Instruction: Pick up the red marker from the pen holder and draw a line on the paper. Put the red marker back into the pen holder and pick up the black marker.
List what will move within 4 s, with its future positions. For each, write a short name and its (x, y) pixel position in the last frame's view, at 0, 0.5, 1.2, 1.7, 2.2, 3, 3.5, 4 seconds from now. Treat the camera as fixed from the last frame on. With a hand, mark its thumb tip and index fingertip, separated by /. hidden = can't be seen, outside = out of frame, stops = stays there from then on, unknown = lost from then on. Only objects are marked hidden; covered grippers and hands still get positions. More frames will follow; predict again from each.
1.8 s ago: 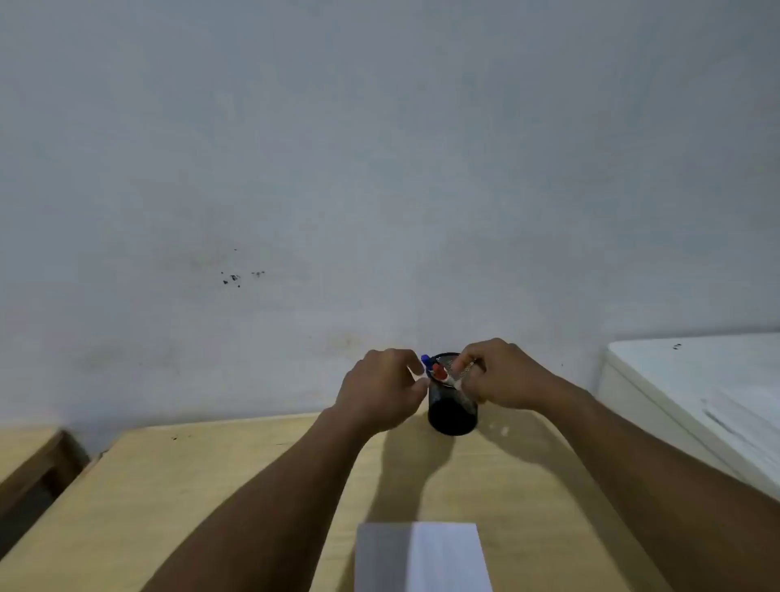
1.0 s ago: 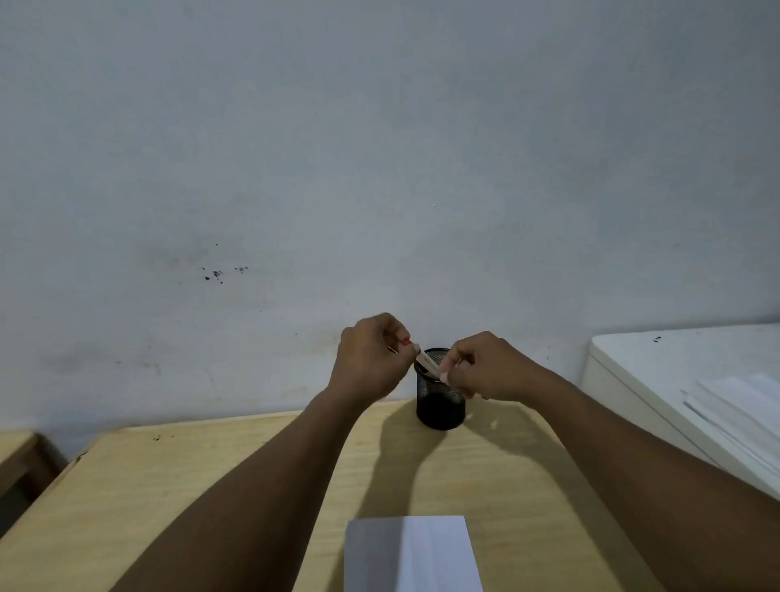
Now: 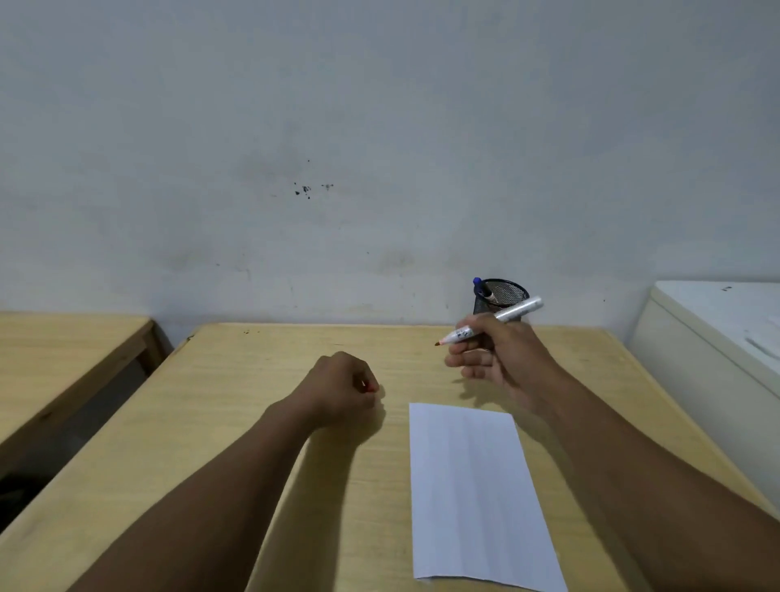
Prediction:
red marker: (490, 321) (465, 372) (456, 381) (483, 360) (484, 319) (473, 276) (501, 302) (496, 300)
red marker cap: (364, 387) (379, 401) (383, 400) (377, 392) (418, 332) (467, 301) (492, 286) (494, 287)
left hand: (371, 398)/(376, 399) (425, 434)/(396, 377) (425, 441)/(397, 385) (390, 402)/(386, 396) (416, 329)/(415, 331) (458, 263)/(450, 271) (500, 283)/(496, 269) (486, 292)/(490, 275)
right hand: (463, 324)/(455, 334) (433, 383)/(432, 389) (422, 397)/(426, 401) (447, 364)/(445, 371) (459, 320)/(447, 331) (478, 272)/(480, 303) (519, 286)/(515, 295) (523, 295)/(516, 302)

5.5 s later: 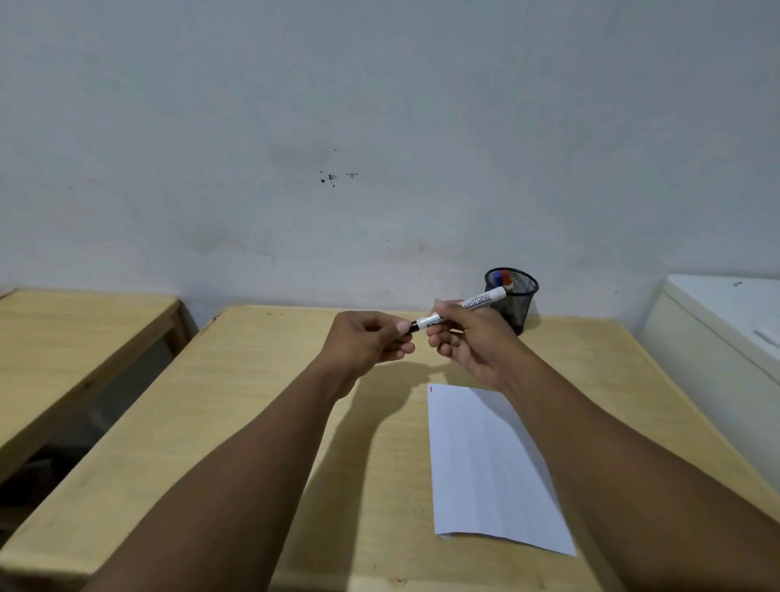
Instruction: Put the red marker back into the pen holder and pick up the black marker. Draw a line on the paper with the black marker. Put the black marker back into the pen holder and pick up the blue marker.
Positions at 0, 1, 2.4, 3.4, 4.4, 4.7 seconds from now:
black marker: (458, 309) (490, 356) (512, 316) (513, 257) (528, 282) (528, 282)
blue marker: (498, 283) (498, 283) (498, 283) (498, 283) (496, 277) (488, 262)
black marker cap: (411, 327) (408, 382) (419, 337) (482, 255) (531, 266) (531, 266)
blue marker cap: (496, 277) (496, 277) (496, 277) (496, 277) (491, 269) (472, 239)
left hand: (404, 325)/(406, 333) (413, 386)/(416, 390) (417, 340)/(416, 338) (478, 253)/(471, 261) (494, 272)/(495, 272) (479, 239)/(475, 244)
right hand: (434, 302)/(433, 313) (454, 368)/(458, 369) (483, 313)/(476, 316) (527, 240)/(515, 280) (534, 278)/(531, 289) (510, 270)/(503, 280)

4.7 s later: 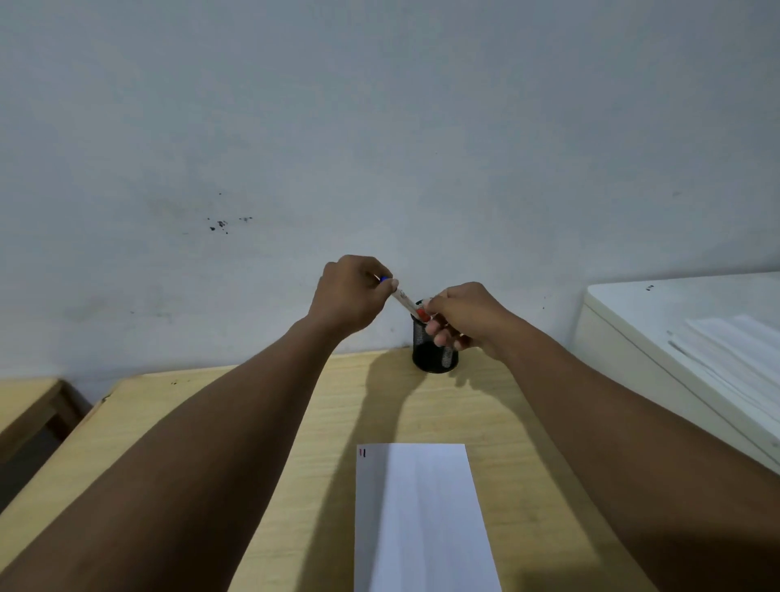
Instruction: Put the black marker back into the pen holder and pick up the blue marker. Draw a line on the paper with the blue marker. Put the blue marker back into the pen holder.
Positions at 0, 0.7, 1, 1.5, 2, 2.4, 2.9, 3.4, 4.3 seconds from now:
black marker: (442, 347) (442, 347) (442, 347) (442, 347) (442, 347) (442, 347) (442, 347) (442, 347) (448, 319)
blue marker: (406, 302) (379, 337) (402, 382) (418, 419) (410, 425) (427, 392) (403, 322) (393, 313) (423, 312)
blue marker cap: (385, 280) (269, 374) (291, 404) (326, 451) (327, 453) (323, 436) (336, 344) (342, 327) hidden
left hand: (393, 279)/(391, 283) (266, 358)/(279, 385) (321, 444)/(321, 449) (366, 470)/(343, 440) (370, 492)/(343, 436) (335, 444)/(333, 446) (339, 344)/(336, 345) (348, 323)/(343, 333) (423, 281)/(411, 272)
right hand: (430, 307)/(425, 318) (361, 334)/(356, 351) (384, 387)/(375, 394) (384, 433)/(383, 436) (378, 445)/(384, 446) (387, 400)/(396, 398) (387, 321)/(373, 326) (370, 310)/(368, 334) (457, 285)/(456, 293)

